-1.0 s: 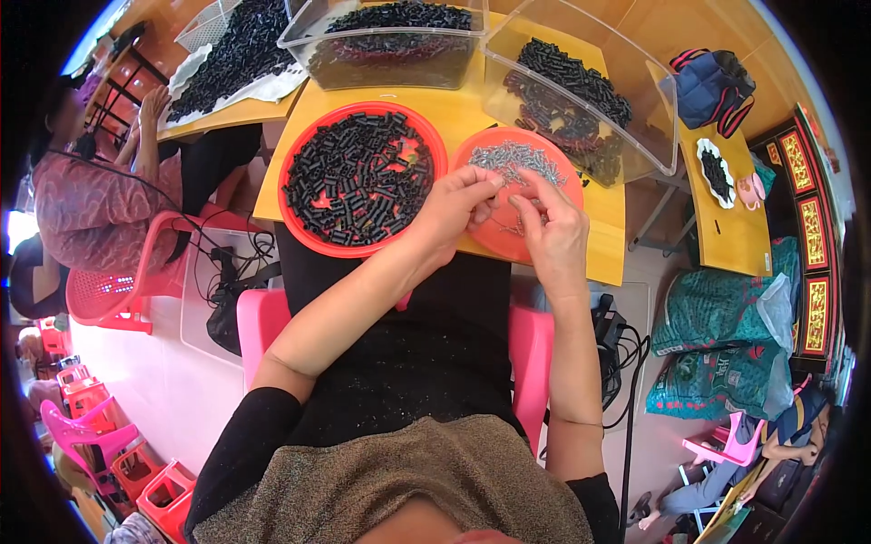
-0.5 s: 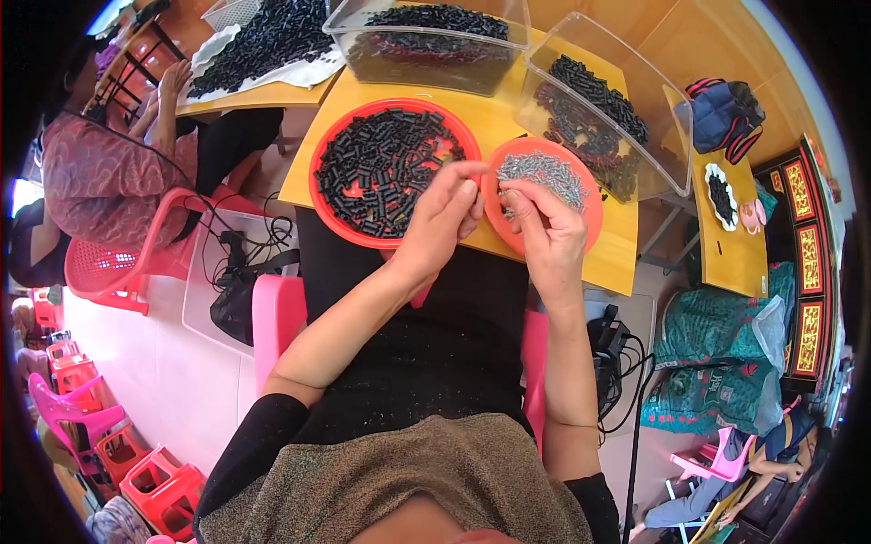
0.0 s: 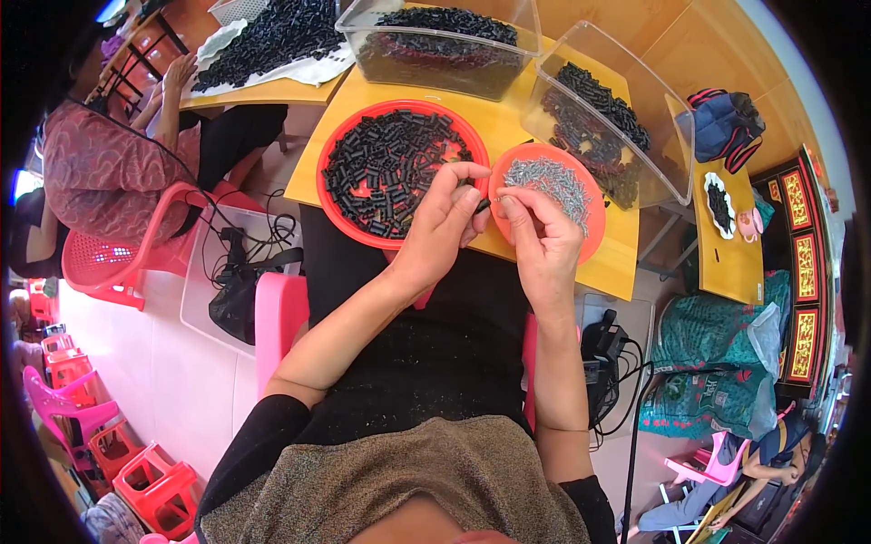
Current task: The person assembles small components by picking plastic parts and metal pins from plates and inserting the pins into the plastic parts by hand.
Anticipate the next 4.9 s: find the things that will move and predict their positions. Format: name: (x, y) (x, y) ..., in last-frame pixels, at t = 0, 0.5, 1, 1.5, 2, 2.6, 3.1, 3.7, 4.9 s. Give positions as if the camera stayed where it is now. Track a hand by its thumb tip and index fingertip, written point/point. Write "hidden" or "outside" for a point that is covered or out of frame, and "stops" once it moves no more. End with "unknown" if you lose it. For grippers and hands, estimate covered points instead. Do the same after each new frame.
left hand: (480, 201)/(491, 191) (486, 206)/(492, 189) (492, 213)/(500, 196) (470, 195)/(480, 195) (475, 201)/(480, 208) (474, 206)/(481, 213) (473, 210)/(478, 217) (473, 213)/(482, 216) (478, 215)/(486, 220)
right hand: (511, 212)/(506, 202) (512, 217)/(505, 210) (513, 214)/(506, 207) (513, 220)/(510, 210) (504, 225)/(505, 213) (504, 225)/(508, 216) (500, 226)/(503, 220) stops

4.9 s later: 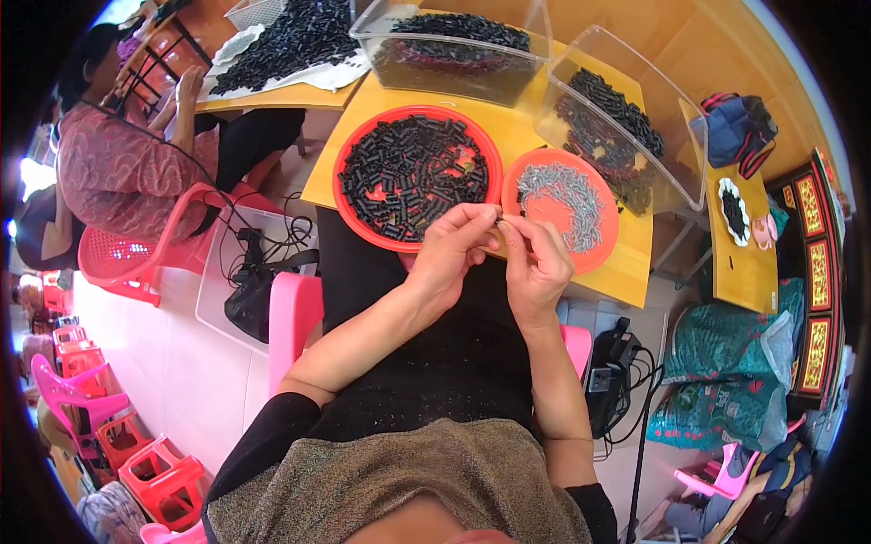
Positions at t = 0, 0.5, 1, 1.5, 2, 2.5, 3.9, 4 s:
small black plastic tube: (497, 218) (484, 219) (431, 222) (421, 220) (424, 222) (428, 224) (446, 222) (446, 222)
left hand: (489, 220)/(497, 225) (474, 216)/(484, 222) (420, 224)/(433, 225) (412, 221)/(428, 221) (409, 223)/(428, 221) (413, 228)/(432, 225) (433, 223)/(450, 225) (432, 223)/(449, 225)
right hand: (511, 237)/(516, 228) (488, 249)/(498, 221) (496, 314)/(497, 343) (409, 441)/(433, 495) (513, 533)/(504, 539) (661, 528)/(588, 527) (530, 225)/(533, 221) (530, 224)/(533, 221)

